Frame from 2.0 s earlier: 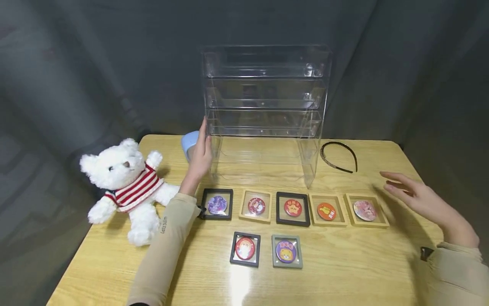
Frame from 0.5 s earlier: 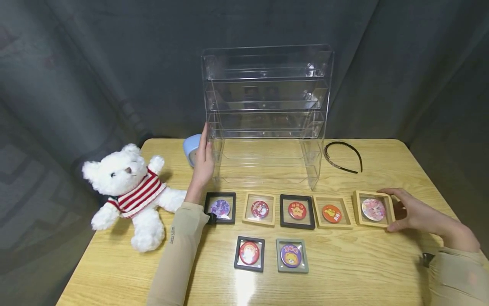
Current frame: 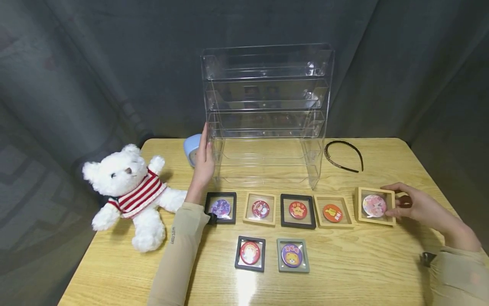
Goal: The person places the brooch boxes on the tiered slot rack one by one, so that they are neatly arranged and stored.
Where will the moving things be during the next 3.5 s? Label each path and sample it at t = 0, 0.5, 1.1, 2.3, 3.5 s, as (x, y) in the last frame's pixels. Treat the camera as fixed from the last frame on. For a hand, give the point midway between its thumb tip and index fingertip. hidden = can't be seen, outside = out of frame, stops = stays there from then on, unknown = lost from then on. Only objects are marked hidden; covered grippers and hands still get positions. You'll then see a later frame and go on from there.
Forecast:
wooden-colored frame box with pink badge: (375, 206) (377, 200) (374, 186) (358, 135) (337, 100)
right hand: (389, 205) (398, 193) (403, 180) (388, 125) (365, 84)

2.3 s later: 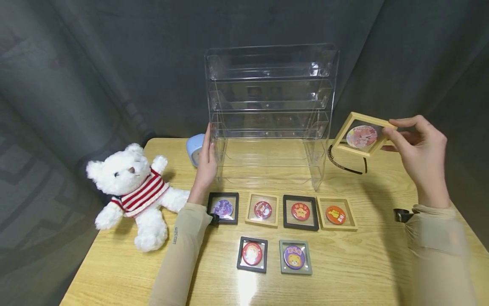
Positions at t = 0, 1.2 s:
wooden-colored frame box with pink badge: (362, 136) (341, 100)
right hand: (393, 127) (370, 85)

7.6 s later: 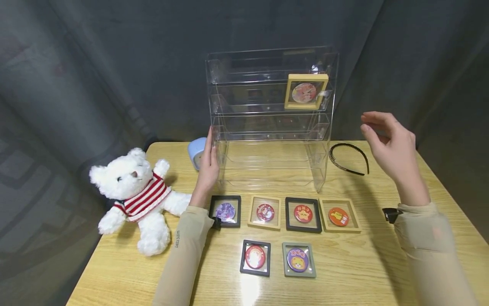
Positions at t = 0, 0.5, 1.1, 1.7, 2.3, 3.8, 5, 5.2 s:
right hand: (369, 119) (370, 140) (370, 160) (363, 172) (351, 197) (354, 218) (354, 216) (355, 213)

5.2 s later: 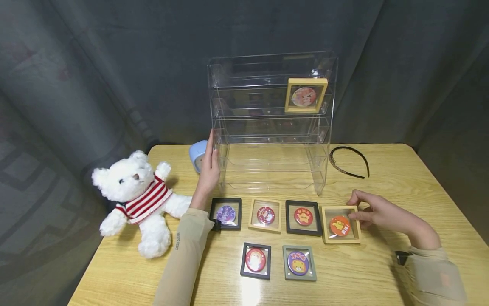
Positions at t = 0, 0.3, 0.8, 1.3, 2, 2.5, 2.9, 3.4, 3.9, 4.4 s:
wooden-colored frame box with orange badge: (341, 225) (341, 224) (340, 219) (340, 216) (340, 213) (340, 207) (339, 203) (338, 200) (338, 196) (336, 191)
right hand: (355, 216) (356, 212) (358, 208) (359, 206) (360, 204) (361, 200) (362, 197) (362, 195) (360, 189) (360, 184)

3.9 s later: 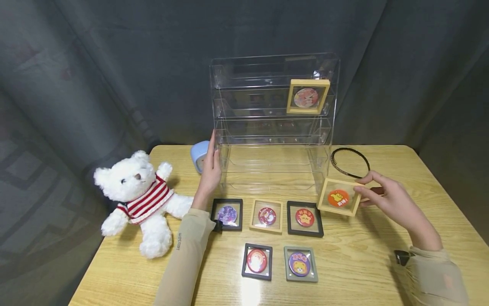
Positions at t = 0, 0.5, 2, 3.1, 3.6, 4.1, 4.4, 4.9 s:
wooden-colored frame box with orange badge: (339, 197) (338, 192) (330, 176) (327, 165) (327, 160) (324, 150) (320, 146) (317, 141)
right hand: (362, 190) (361, 185) (355, 167) (354, 156) (354, 151) (352, 141) (347, 136) (343, 129)

